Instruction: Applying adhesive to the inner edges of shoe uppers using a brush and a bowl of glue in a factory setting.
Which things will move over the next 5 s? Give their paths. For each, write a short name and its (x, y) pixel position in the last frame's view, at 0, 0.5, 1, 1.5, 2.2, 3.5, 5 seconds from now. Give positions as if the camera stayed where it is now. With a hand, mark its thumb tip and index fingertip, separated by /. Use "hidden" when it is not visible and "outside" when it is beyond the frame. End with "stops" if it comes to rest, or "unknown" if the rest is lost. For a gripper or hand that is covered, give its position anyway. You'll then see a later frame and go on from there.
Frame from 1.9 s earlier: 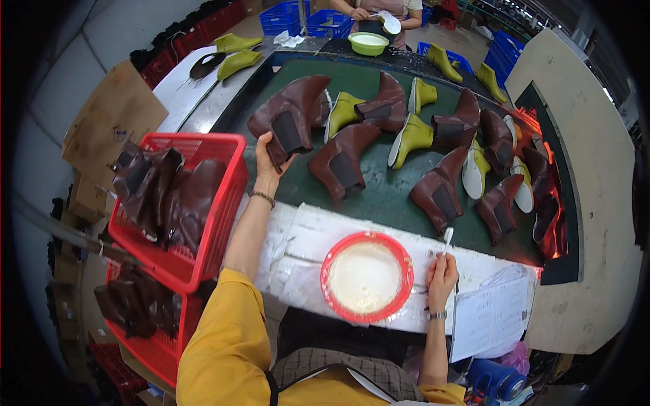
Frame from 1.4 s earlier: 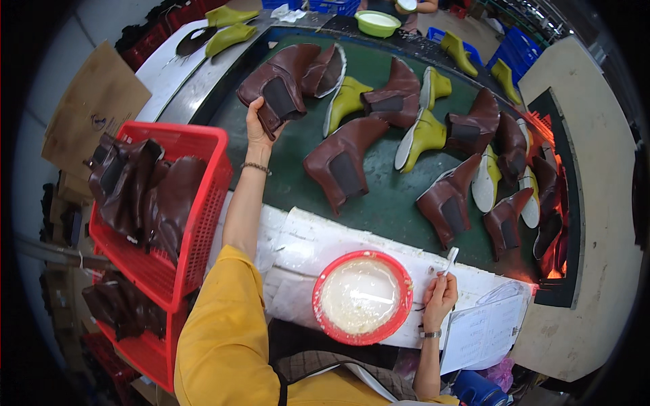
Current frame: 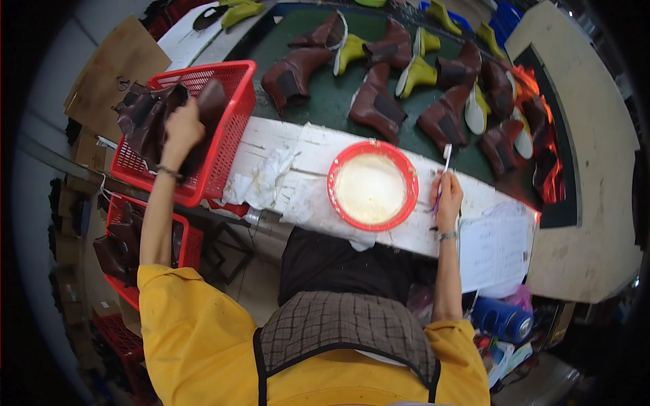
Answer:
white and purple glue brush: (445, 171) (401, 186) (417, 184) (391, 165) (401, 191) (386, 192) (366, 164)
brown leather boot upper: (206, 110) (272, 178) (276, 172) (300, 185) (294, 145) (323, 116) (339, 234)
left hand: (195, 121)/(192, 100) (262, 157)/(272, 133) (277, 152)/(279, 142) (297, 163)/(301, 151) (302, 176)/(275, 122) (316, 180)/(254, 164) (279, 195)/(306, 180)
right hand: (446, 175)/(437, 173) (407, 187)/(410, 184) (423, 190)/(425, 186) (398, 174)/(401, 164) (408, 192)/(412, 189) (396, 200)/(401, 189) (386, 162)/(384, 150)

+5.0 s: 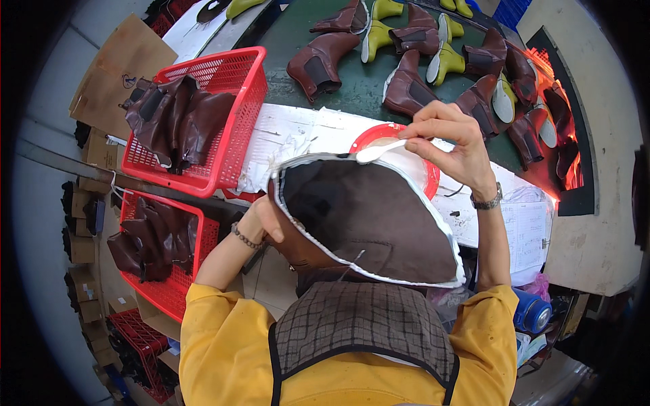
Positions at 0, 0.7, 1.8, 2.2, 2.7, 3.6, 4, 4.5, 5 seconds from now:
white and purple glue brush: (390, 147) (437, 171) (466, 165) (470, 155) (466, 145) (433, 170) (437, 177) (411, 167) (389, 150)
brown leather boot upper: (361, 221) (322, 184) (281, 15) (297, 29) (304, 25) stops
brown leather boot upper: hidden hidden hidden hidden (177, 238) (293, 175) (296, 167) (326, 189) (332, 214)
left hand: (299, 182)/(327, 165) (259, 208)/(280, 161) (274, 24)/(268, 1) (299, 18)/(305, 2) (156, 226)/(153, 231) (298, 176)/(285, 148) (298, 148)/(295, 138) (334, 160)/(331, 149) (344, 192)/(348, 178)
right hand: (411, 146)/(409, 133) (443, 173)/(444, 161) (465, 171)/(455, 176) (469, 163)/(460, 168) (463, 153)/(457, 154) (444, 172)/(444, 167) (448, 181)/(451, 176) (422, 177)/(426, 167) (412, 155)/(412, 145)

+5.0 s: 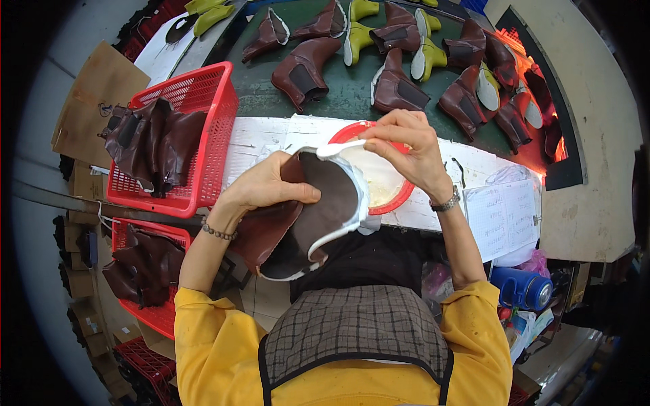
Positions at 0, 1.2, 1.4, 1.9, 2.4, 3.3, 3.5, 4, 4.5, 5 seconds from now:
white and purple glue brush: (350, 145) (419, 161) (391, 157) (398, 144) (385, 162) (387, 158) (388, 159) (381, 155) (325, 146) (387, 147)
brown leather boot upper: (303, 215) (277, 144) (309, 152) (316, 165) (296, 134) (280, 121) (265, 156) (279, 173) (335, 216) (275, 157)
left hand: (311, 192)/(315, 178) (271, 191)/(251, 145) (284, 207)/(268, 163) (291, 222)/(262, 178) (301, 209)/(240, 152) (262, 166)/(242, 127) (238, 201)/(241, 178) (241, 213)/(245, 203) (286, 237)/(307, 225) (253, 203)/(253, 186)
right hand: (374, 147)/(373, 137) (427, 170)/(428, 166) (402, 161)/(403, 155) (403, 151)/(404, 144) (395, 164)/(396, 153) (398, 165)/(399, 163) (404, 160)/(406, 157) (391, 159)/(391, 150) (346, 143)/(343, 132) (396, 153)/(396, 143)

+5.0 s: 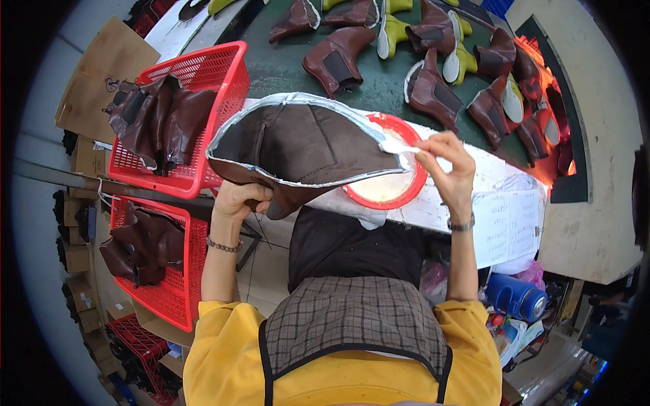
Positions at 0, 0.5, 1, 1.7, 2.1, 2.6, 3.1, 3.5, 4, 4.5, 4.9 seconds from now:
white and purple glue brush: (410, 149) (451, 136) (448, 145) (447, 138) (450, 138) (442, 135) (447, 134) (416, 170) (389, 144) (388, 161) (414, 165)
brown leather boot upper: (335, 58) (335, 58) (335, 58) (335, 58) (356, 65) (380, 66) stops
brown leather boot upper: (300, 152) (265, 60) (290, 10) (259, 45) (267, 51) stops
brown leather boot upper: (189, 124) (189, 124) (189, 124) (189, 124) (189, 124) (194, 107) (269, 140) (279, 163) (308, 202) (310, 149) (292, 144)
left hand: (266, 194)/(268, 176) (258, 99)/(270, 97) (287, 36)/(290, 37) (271, 67)/(257, 74) (347, 76)/(328, 65) (184, 134)/(176, 108) (257, 144)/(254, 112) (303, 143)/(276, 101) (318, 176)/(320, 156) (305, 121)/(299, 103) (303, 189)/(282, 122)
right hand: (418, 156)/(419, 146) (446, 145)/(441, 145) (446, 156)/(442, 155) (445, 150)/(441, 150) (447, 148)/(443, 147) (440, 147)/(438, 148) (446, 148)/(441, 145) (423, 173)/(424, 168) (407, 152)/(409, 138) (402, 167)/(404, 156) (425, 169)/(429, 164)

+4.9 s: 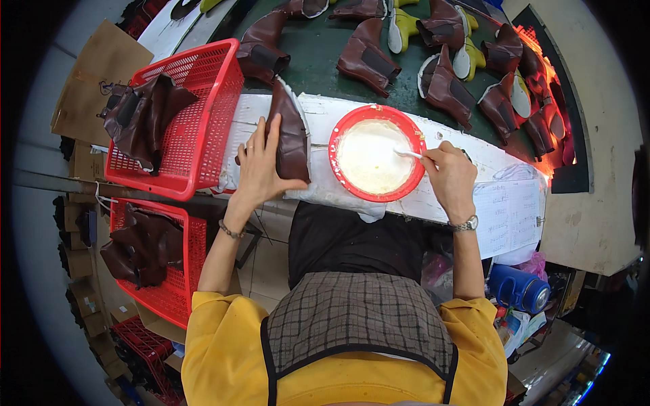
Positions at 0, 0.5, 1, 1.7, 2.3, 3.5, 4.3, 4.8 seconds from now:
white and purple glue brush: (412, 154) (386, 155) (395, 126) (387, 161) (394, 132) (357, 122) (450, 136) (453, 143)
brown leather boot upper: (287, 137) (298, 124) (308, 107) (321, 89) (296, 171) (354, 210) outside (266, 16)
left hand: (300, 182)/(277, 115) (292, 184)/(260, 129) (315, 191)/(248, 135) (314, 146)/(280, 103) (245, 210)/(246, 147) (281, 224)/(322, 188) (225, 11)/outside (254, 27)/(261, 8)
right hand: (424, 158)/(427, 153) (398, 160)/(400, 151) (404, 136)/(408, 123) (398, 171)/(399, 163) (407, 141)/(408, 130) (381, 125)/(379, 114) (448, 148)/(443, 146) (451, 153)/(446, 152)

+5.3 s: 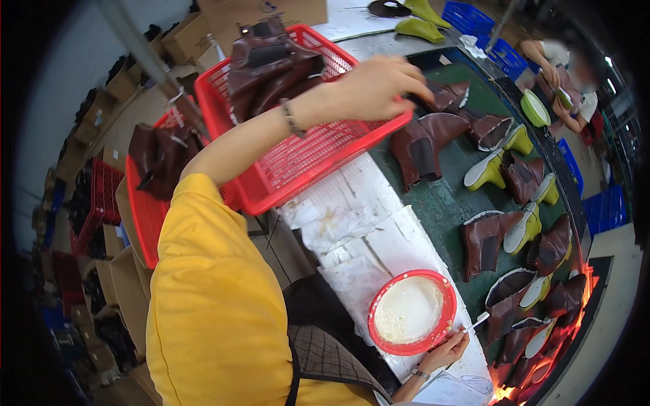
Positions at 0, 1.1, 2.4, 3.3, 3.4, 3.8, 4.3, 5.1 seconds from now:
white and purple glue brush: (471, 327) (475, 334) (427, 334) (429, 318) (426, 311) (430, 325) (433, 339) (427, 343)
brown leather boot upper: hidden (196, 170) (339, 316) (344, 323) (345, 323) (376, 238) (374, 229) (415, 278)
left hand: (408, 104)/(426, 97) (190, 156)/(175, 143) (355, 312)/(369, 301) (361, 326)/(386, 308) (357, 322)/(381, 307) (379, 259)/(400, 199) (327, 253)/(368, 213) (355, 305)/(345, 269)
right hand: (463, 332)/(461, 326) (469, 338)/(466, 330) (432, 347)/(443, 339) (439, 332)/(447, 323) (440, 327)/(448, 316) (433, 336)/(436, 334) (433, 352)/(439, 349) (425, 352)/(438, 349)

